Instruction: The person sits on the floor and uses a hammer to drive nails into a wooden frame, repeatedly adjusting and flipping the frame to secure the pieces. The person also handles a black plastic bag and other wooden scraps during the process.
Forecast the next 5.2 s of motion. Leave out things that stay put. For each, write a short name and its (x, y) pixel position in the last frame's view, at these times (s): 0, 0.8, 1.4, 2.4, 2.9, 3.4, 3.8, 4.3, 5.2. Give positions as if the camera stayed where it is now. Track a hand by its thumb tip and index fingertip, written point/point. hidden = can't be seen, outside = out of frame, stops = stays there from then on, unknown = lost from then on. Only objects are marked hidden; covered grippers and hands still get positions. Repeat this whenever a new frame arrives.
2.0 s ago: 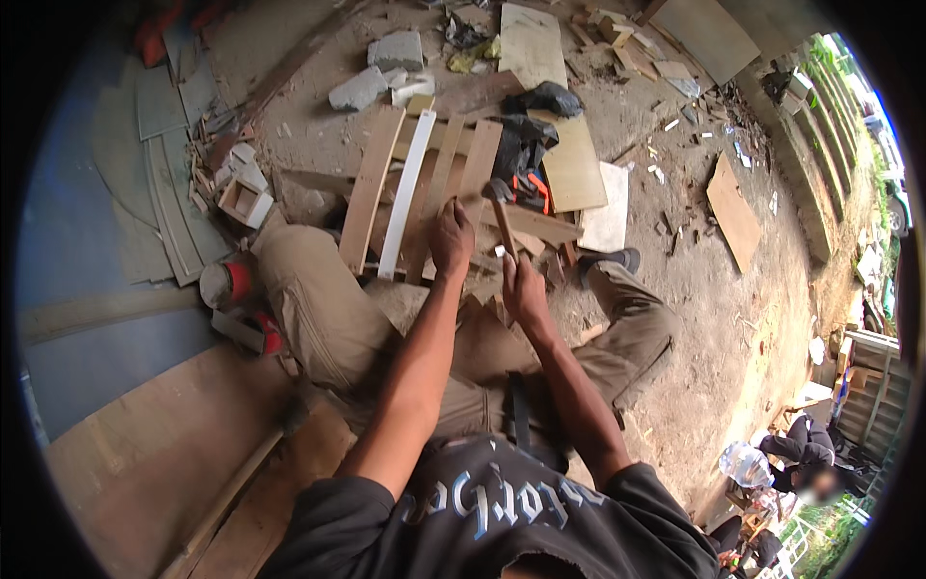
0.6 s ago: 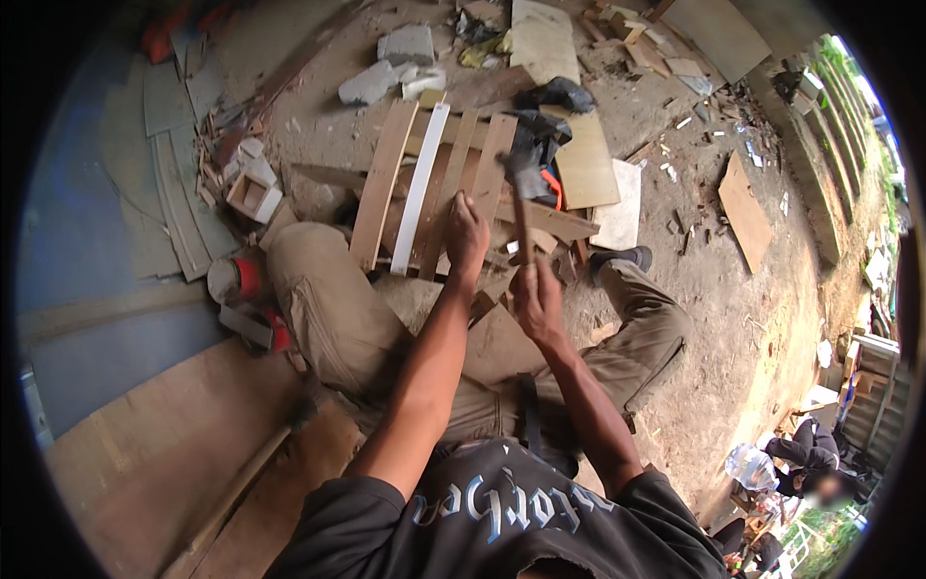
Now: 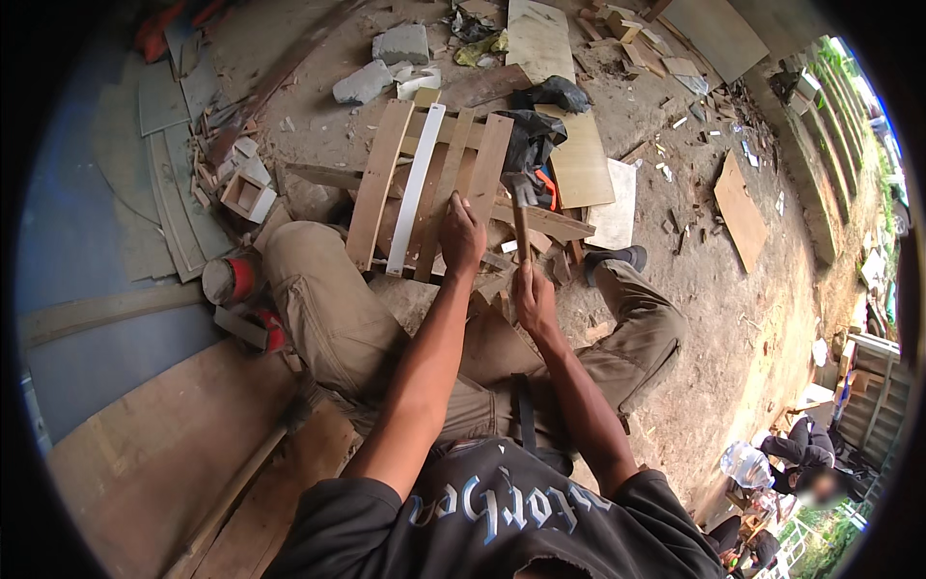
claw hammer with wooden handle: (521, 224) (506, 222) (499, 217) (502, 209) (504, 212) (565, 52) (525, 74) (579, 124) (597, 204)
slatted wooden frame: (437, 191) (436, 190) (440, 193) (416, 191) (424, 194) (434, 167) (412, 160) (419, 163) (402, 181)
left hand: (465, 201)/(455, 195) (464, 202)/(455, 195) (464, 203)/(456, 196) (344, 239)/(308, 246) (349, 229)/(345, 237) (344, 116)/(346, 118) (334, 122)/(333, 133) (298, 182)/(313, 177) (425, 194)/(417, 189)
right hand: (523, 264)/(519, 287) (515, 268)/(511, 291) (507, 262)/(505, 284) (485, 250)/(492, 266) (484, 233)/(483, 252) (534, 71)/(531, 91) (506, 86)/(499, 96) (561, 153)/(568, 161) (580, 219)/(569, 226)

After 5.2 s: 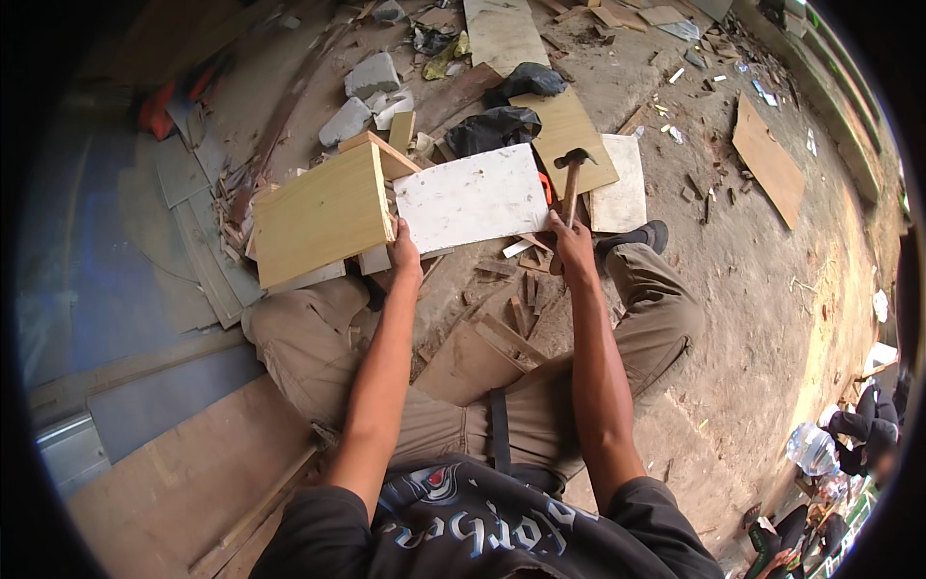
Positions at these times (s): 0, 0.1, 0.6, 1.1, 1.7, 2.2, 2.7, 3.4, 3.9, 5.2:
claw hammer with wooden handle: (572, 188) (577, 185) (581, 185) (595, 197) (509, 128) (443, 140) (463, 230) (479, 132) (467, 163) (536, 257)
slatted wooden frame: (369, 214) (369, 213) (382, 210) (379, 211) (367, 212) (343, 233) (384, 223) (393, 224) (389, 225) (390, 213)
left hand: (401, 219)/(398, 215) (402, 220)/(399, 216) (409, 216)/(412, 213) (311, 250)/(329, 239) (280, 192)/(289, 207) (264, 270)/(298, 264) (340, 276)/(359, 283) (345, 264)/(361, 286) (344, 267)/(359, 287) (426, 183)/(415, 163)
right hand: (554, 210)/(547, 220) (557, 206)/(549, 221) (558, 209)/(552, 218) (573, 212)/(568, 220) (484, 162)/(486, 168) (430, 195)/(439, 204) (465, 273)/(474, 259) (493, 162)/(494, 141) (501, 174)/(489, 156) (538, 275)/(543, 273)

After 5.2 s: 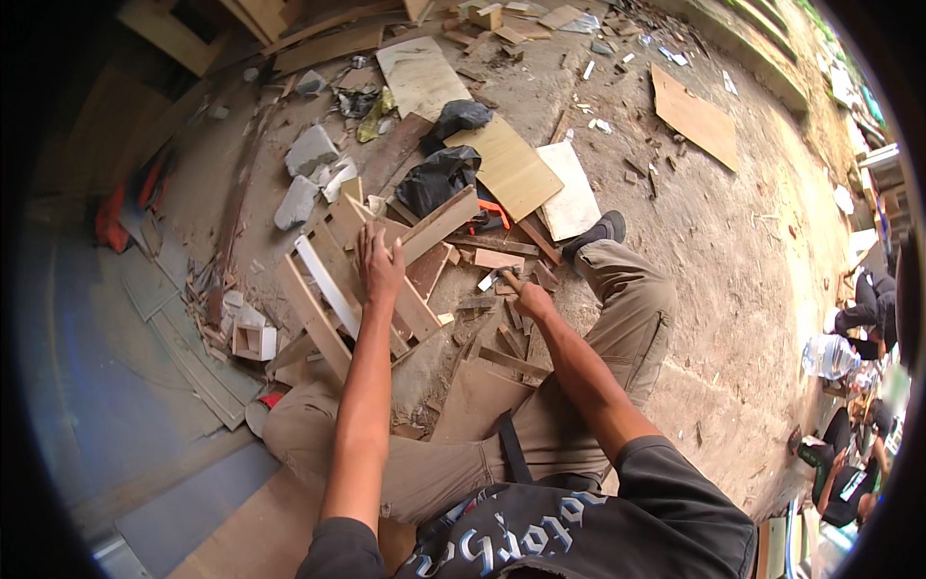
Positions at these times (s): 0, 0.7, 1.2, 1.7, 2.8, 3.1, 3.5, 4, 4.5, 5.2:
claw hammer with wooden handle: (512, 282) (520, 305) stops
large black plastic bag: (437, 179) (437, 179) (427, 179) (430, 187) (450, 191) (454, 192) (456, 193) (457, 194) (466, 198) (457, 193)
left hand: (395, 242)/(380, 225) (391, 257)/(389, 245) (391, 265)/(387, 255) (392, 269)/(390, 259) (386, 276)/(383, 248) (392, 263)/(382, 246) (393, 263)/(382, 244) (392, 265)/(381, 247) (396, 265)/(386, 245) (431, 278)/(426, 264)
right hand: (519, 298)/(523, 296) (510, 257)/(517, 250) (433, 202)/(424, 196) (433, 197)/(431, 194) (487, 214)/(486, 212) (489, 215)/(488, 213) (485, 213)/(485, 211) (472, 206)/(473, 204) (489, 201)/(490, 202) (471, 259)/(466, 277)

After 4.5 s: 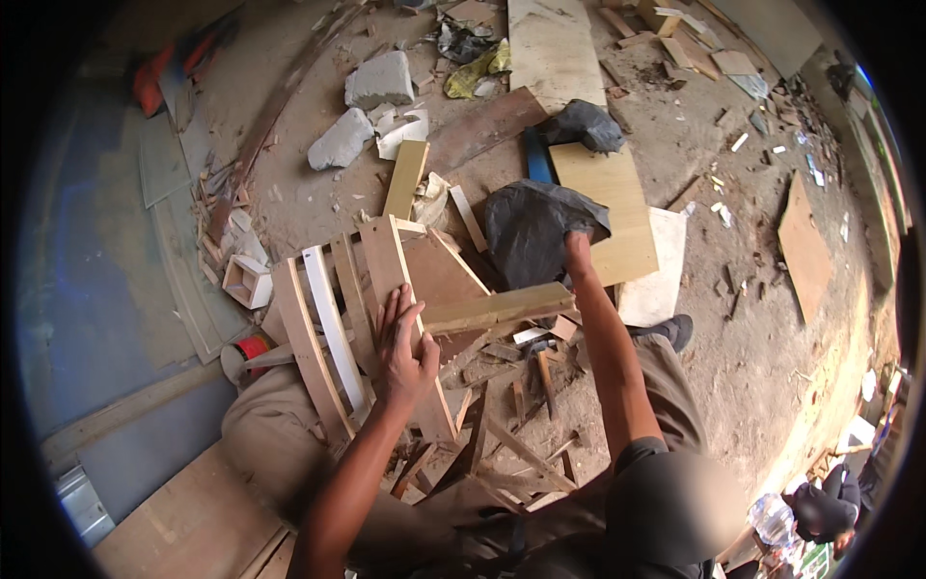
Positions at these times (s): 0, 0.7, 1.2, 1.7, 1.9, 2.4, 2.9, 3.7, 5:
claw hammer with wooden handle: (546, 376) (546, 376) (546, 376) (533, 343) (539, 344) (564, 343) (549, 405) (524, 434) (388, 399)
small metal nail: hidden (475, 385) (472, 373) (411, 339) (392, 327) (394, 310) (389, 314) (396, 306) (403, 313)
left hand: (423, 335)/(419, 302) (463, 400)/(463, 371) (463, 381)/(470, 364) (402, 343)/(402, 332) (381, 333)/(382, 319) (377, 327)/(377, 315) (384, 320)/(387, 307) (390, 312)/(392, 300) (399, 320)/(399, 309)
right hand: (561, 233)/(561, 232) (521, 387)/(505, 396) (565, 339)/(564, 346) (531, 356)/(536, 352) (537, 359)/(544, 354) (548, 347)/(557, 352) (539, 382)/(546, 392) (516, 413)/(523, 417) (413, 405)/(423, 373)

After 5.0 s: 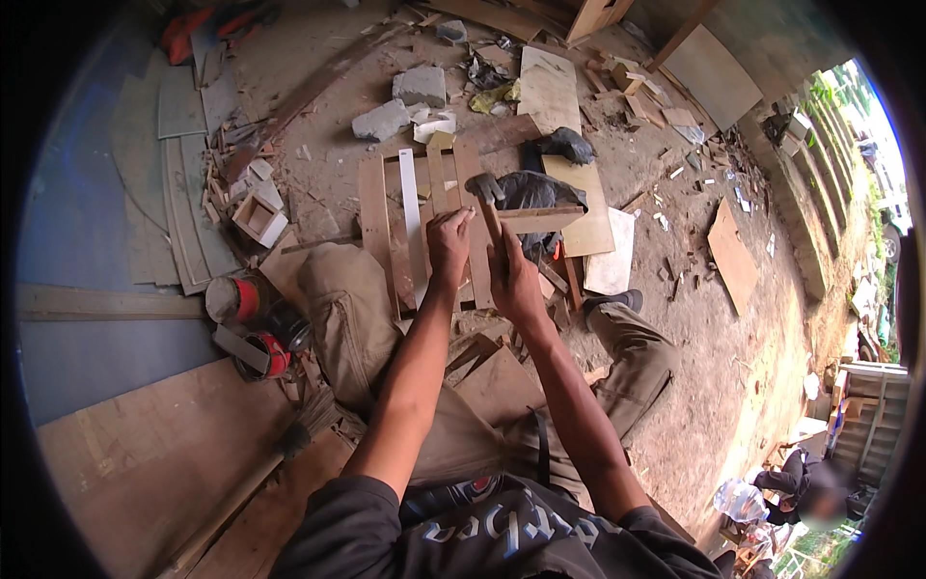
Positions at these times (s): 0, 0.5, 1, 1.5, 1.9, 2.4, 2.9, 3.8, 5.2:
claw hammer with wooden handle: (492, 224) (540, 274) (561, 298) (557, 263) (497, 236) (490, 237) (501, 233) (521, 248) (519, 264)
right hand: (491, 254)/(502, 230) (528, 296)/(532, 290) (548, 298)/(545, 304) (536, 290)/(540, 275) (496, 278)/(500, 271) (496, 272)/(500, 271) (504, 272)/(501, 263) (510, 290)/(511, 294) (516, 304)/(514, 303)

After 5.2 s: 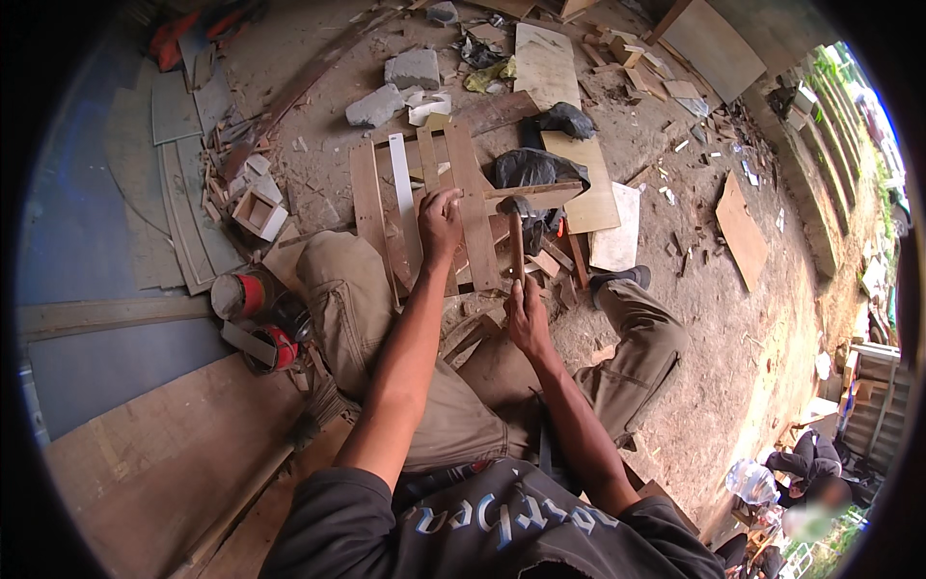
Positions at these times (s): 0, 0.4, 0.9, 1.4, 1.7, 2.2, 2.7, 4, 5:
claw hammer with wooden handle: (517, 243) (490, 221) (486, 216) (493, 224) (493, 223) (492, 225) (496, 224) (513, 229) (592, 262)
left hand: (457, 199)/(456, 190) (463, 199)/(462, 192) (465, 197)/(461, 194) (466, 198)/(463, 196) (465, 199)/(461, 197) (467, 201)/(464, 198) (449, 206)/(449, 189) (450, 207)/(452, 188) (491, 201)/(446, 169)
right hand: (516, 285)/(514, 283) (501, 265)/(504, 259) (496, 255)/(499, 252) (501, 265)/(499, 273) (499, 263)/(496, 267) (500, 265)/(498, 279) (501, 266)/(501, 279) (500, 266)/(499, 282) (562, 285)/(561, 306)

